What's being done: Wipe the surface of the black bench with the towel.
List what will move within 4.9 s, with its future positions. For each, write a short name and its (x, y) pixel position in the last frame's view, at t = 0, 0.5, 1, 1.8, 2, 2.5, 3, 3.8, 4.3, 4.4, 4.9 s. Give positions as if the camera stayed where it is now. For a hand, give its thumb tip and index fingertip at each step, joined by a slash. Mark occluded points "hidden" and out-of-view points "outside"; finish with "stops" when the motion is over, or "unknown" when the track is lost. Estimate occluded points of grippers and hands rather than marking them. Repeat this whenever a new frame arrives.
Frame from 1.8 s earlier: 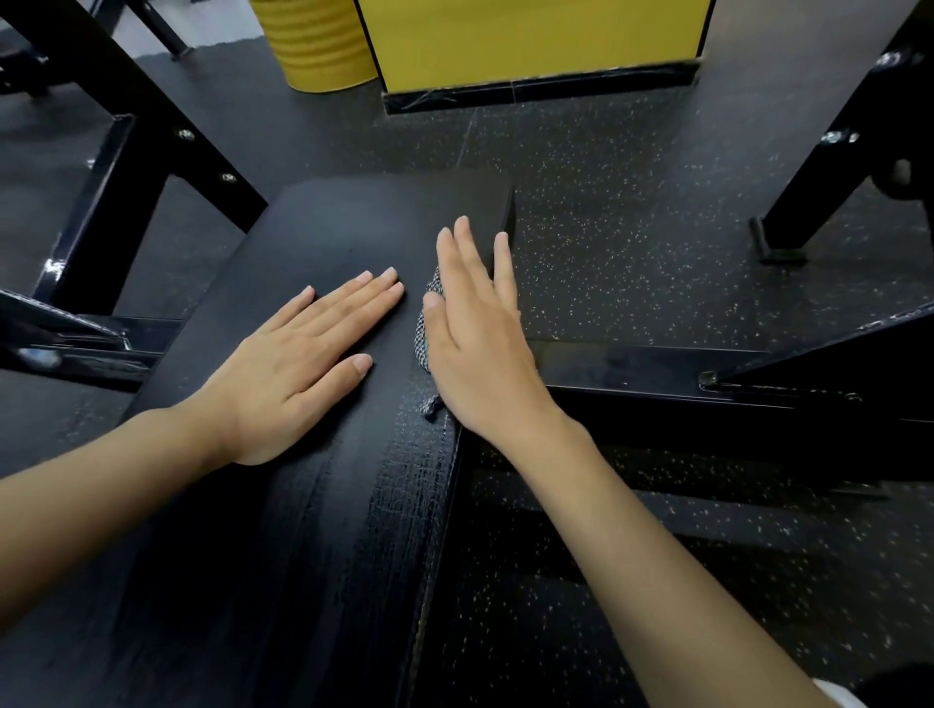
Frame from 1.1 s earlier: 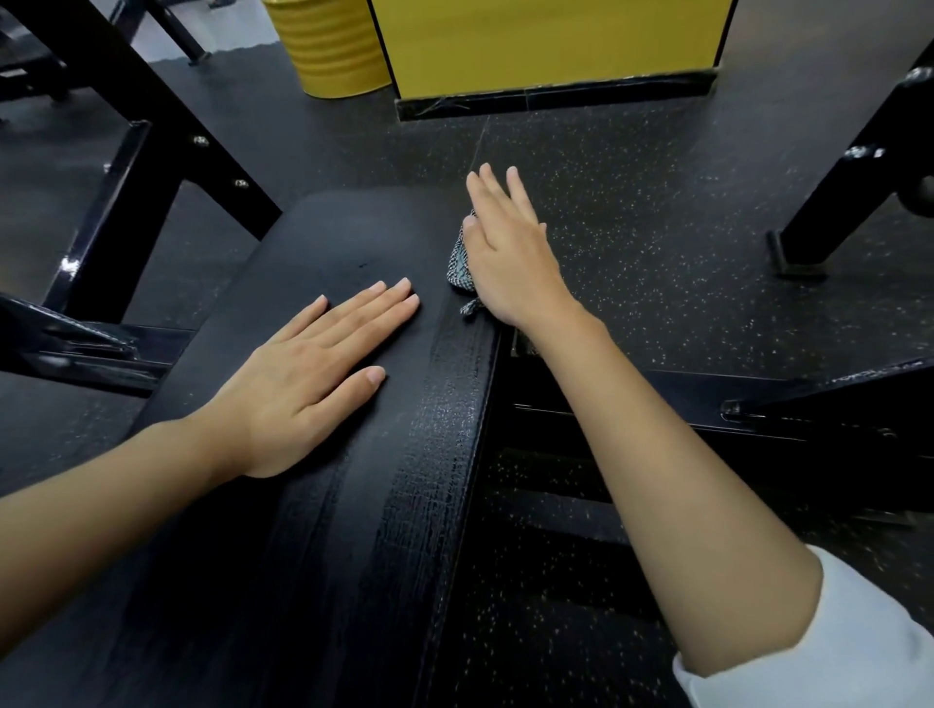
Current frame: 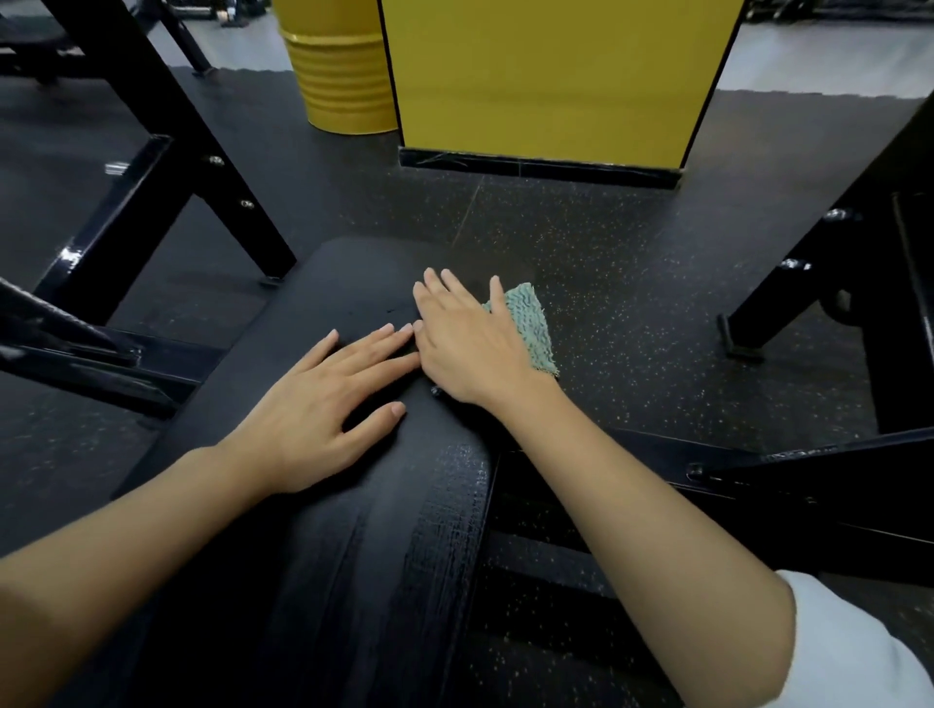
green knitted towel: (520, 328) (426, 379) (395, 382) (297, 371) (300, 345) (302, 337) (305, 335) (310, 323) (274, 356) (272, 357) (253, 364)
left hand: (401, 405)/(429, 345) (282, 533)/(289, 429) (407, 412)/(424, 342) (288, 385)/(306, 308) (287, 350)/(299, 286) (288, 339)/(293, 277) (289, 335)/(293, 283) (306, 321)/(289, 271) (263, 376)/(265, 316) (264, 373)/(262, 314) (225, 378)/(242, 323)
right hand: (423, 314)/(420, 274) (286, 379)/(289, 330) (423, 328)/(409, 284) (379, 356)/(351, 316) (366, 350)/(350, 313) (349, 357)/(345, 304) (354, 358)/(351, 310) (358, 359)/(357, 314) (363, 360)/(357, 318) (363, 360)/(357, 318) (353, 359)/(337, 319)

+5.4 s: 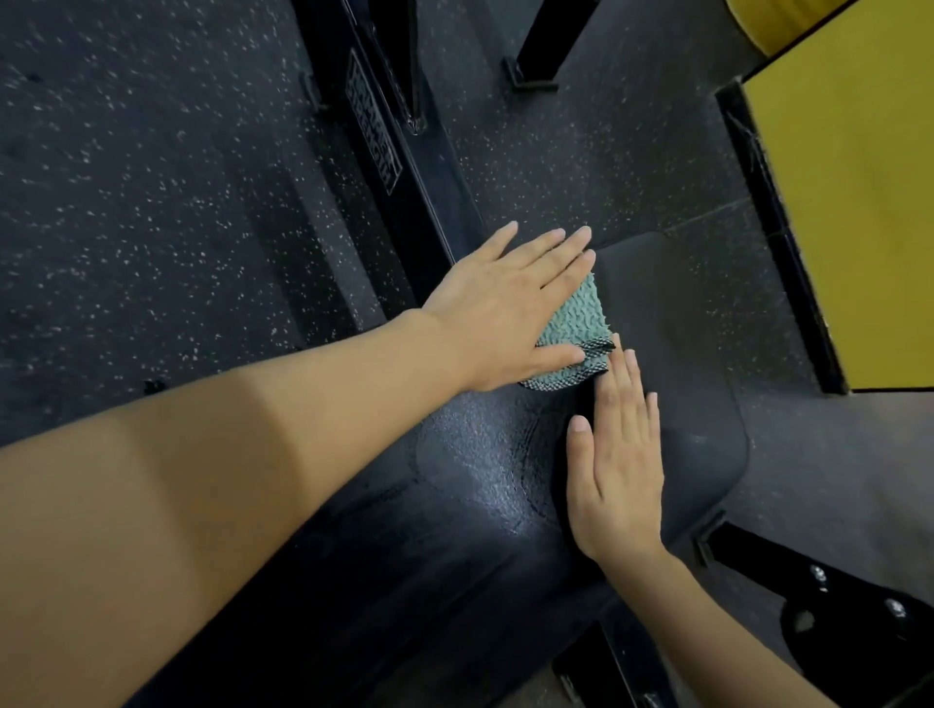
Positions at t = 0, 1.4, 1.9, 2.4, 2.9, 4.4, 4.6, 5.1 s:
green knitted towel: (569, 327) (524, 317) (559, 317) (521, 324) (540, 315) (394, 349) (393, 347) (349, 362)
left hand: (587, 342)/(595, 237) (535, 344)/(559, 249) (569, 354)/(580, 245) (495, 342)/(534, 251) (523, 326)/(558, 241) (357, 370)/(418, 291) (360, 369)/(420, 290) (309, 392)/(382, 312)
right hand: (584, 410)/(603, 349) (583, 410)/(601, 346) (581, 410)/(603, 343) (583, 410)/(601, 348) (560, 407)/(592, 346) (454, 424)/(512, 372) (452, 423)/(511, 371) (376, 472)/(429, 401)

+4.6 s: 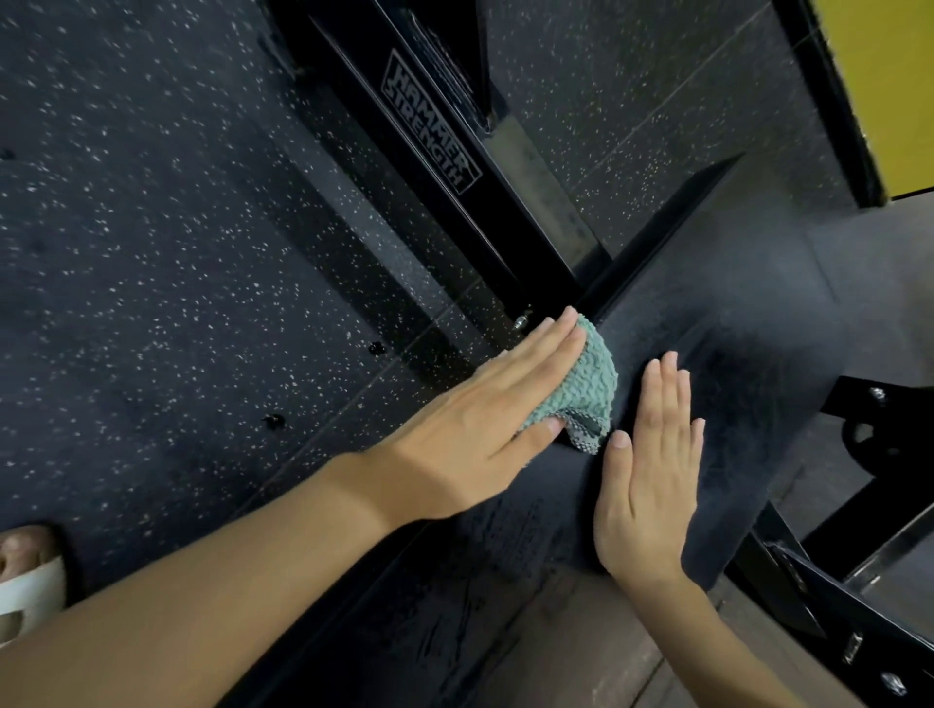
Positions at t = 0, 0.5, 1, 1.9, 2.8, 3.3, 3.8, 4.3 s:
green knitted towel: (574, 385) (545, 412) (535, 422) (485, 479) (474, 489) (467, 486) (485, 475) (464, 501)
left hand: (553, 413)/(575, 322) (523, 447)/(552, 356) (520, 444)/(547, 353) (475, 513)/(495, 410) (456, 519)/(480, 415) (454, 519)/(471, 407) (472, 510)/(492, 403) (438, 541)/(466, 435)
right hand: (625, 423)/(658, 359) (587, 486)/(603, 412) (589, 484)/(606, 411) stops

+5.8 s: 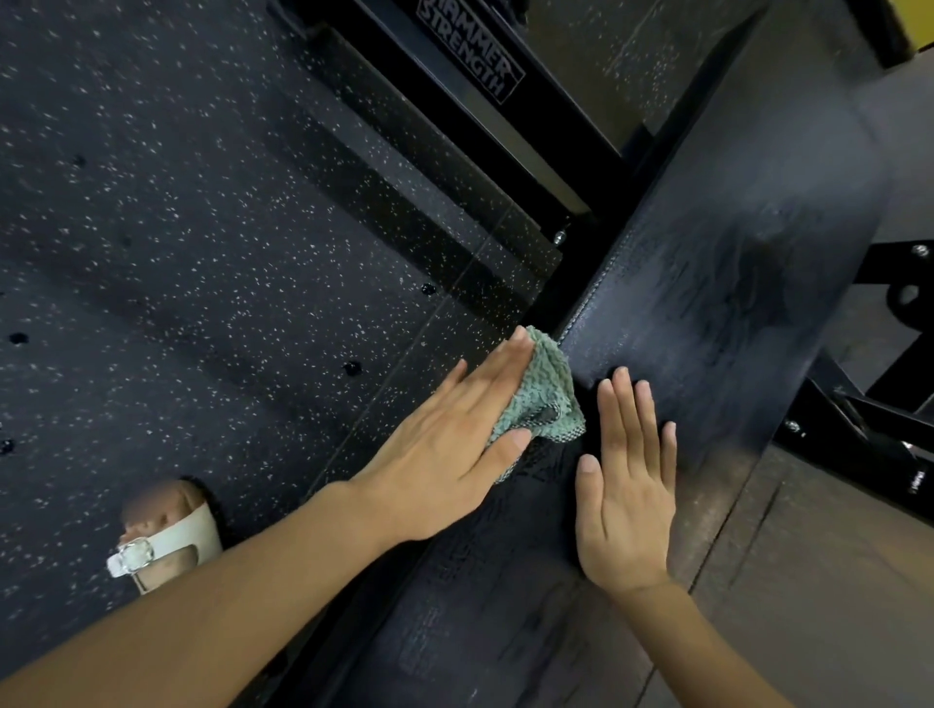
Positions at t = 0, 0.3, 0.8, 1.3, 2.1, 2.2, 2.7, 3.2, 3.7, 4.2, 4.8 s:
green knitted towel: (537, 396) (519, 423) (517, 433) (511, 447) (444, 541) (448, 539) (473, 500) (394, 626) (423, 581) (394, 629) (390, 645)
left hand: (528, 424)/(526, 333) (509, 461)/(510, 367) (505, 459)/(505, 366) (503, 480)/(498, 382) (427, 573)/(437, 475) (428, 571)/(437, 473) (453, 532)/(458, 439) (375, 658)/(381, 566) (406, 608)/(408, 508) (368, 673)/(388, 561) (371, 678)/(385, 566)
right hand: (591, 445)/(611, 376) (592, 446)/(609, 374) (594, 447)/(614, 376) (594, 445)/(612, 375) (599, 444)/(613, 374) (598, 447)/(614, 374) (544, 516)/(567, 444) (473, 636)/(498, 558) (473, 634)/(496, 555) (476, 629)/(498, 552) (479, 628)/(501, 550)

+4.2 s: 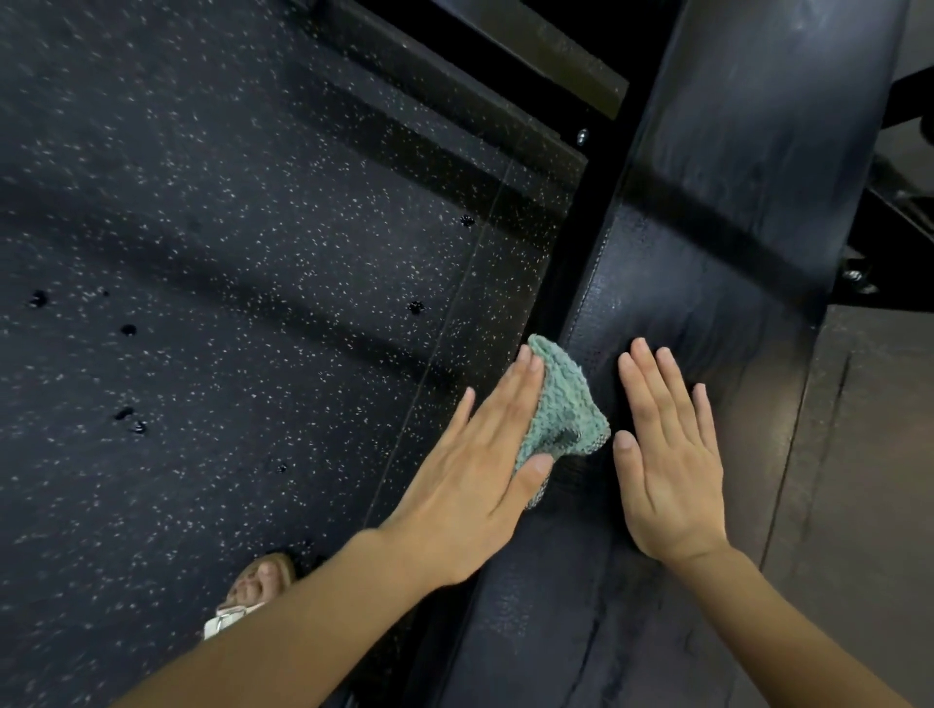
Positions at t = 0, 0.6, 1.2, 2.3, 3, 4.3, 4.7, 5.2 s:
green knitted towel: (558, 409) (558, 421) (542, 457) (525, 505) (477, 644) outside (477, 643) outside
left hand: (544, 450)/(537, 355) (548, 453)/(536, 358) (524, 495)/(513, 402) (509, 537)/(500, 451) (462, 682)/(447, 584) outside/(422, 649) (463, 669)/(447, 578) outside/(419, 640)
right hand: (622, 420)/(626, 349) (624, 420)/(626, 351) (625, 421)/(626, 350) (596, 484)/(610, 407) (554, 619)/(562, 541) stops

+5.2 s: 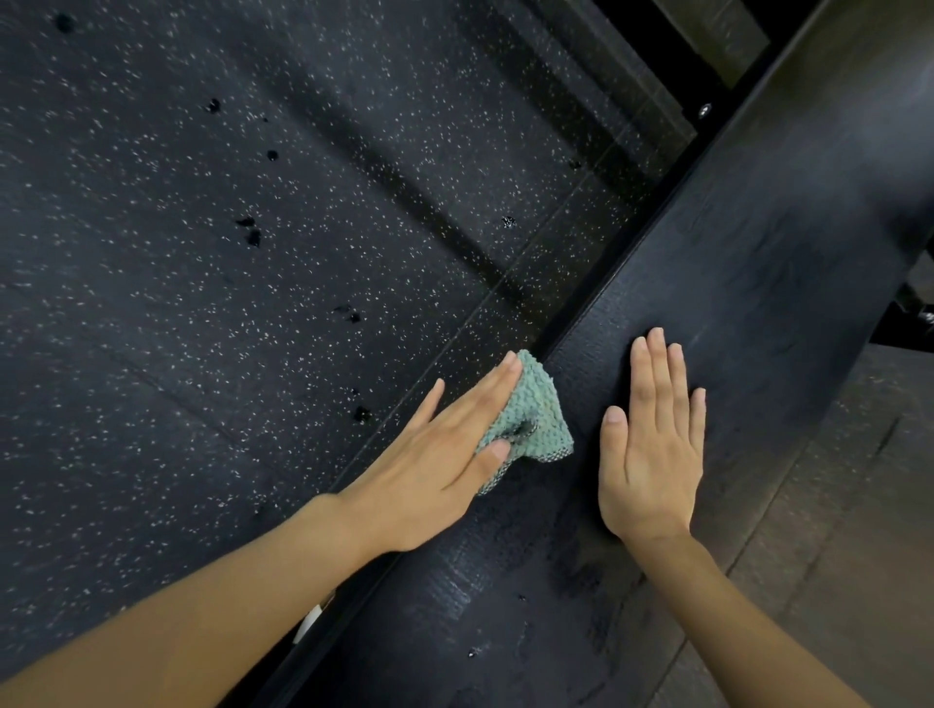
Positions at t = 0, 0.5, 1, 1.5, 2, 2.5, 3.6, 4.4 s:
green knitted towel: (527, 416) (573, 359) (493, 462) (470, 497) (462, 503) (437, 539) (403, 579) (367, 623)
left hand: (505, 437)/(514, 354) (546, 382)/(560, 304) (462, 492)/(479, 409) (445, 522)/(460, 432) (431, 530)/(448, 448) (409, 560)/(423, 471) (377, 600)/(391, 512) (335, 658)/(354, 561)
right hand: (620, 403)/(643, 338) (618, 401)/(643, 336) (591, 442)/(623, 381) (524, 522)/(559, 454) stops

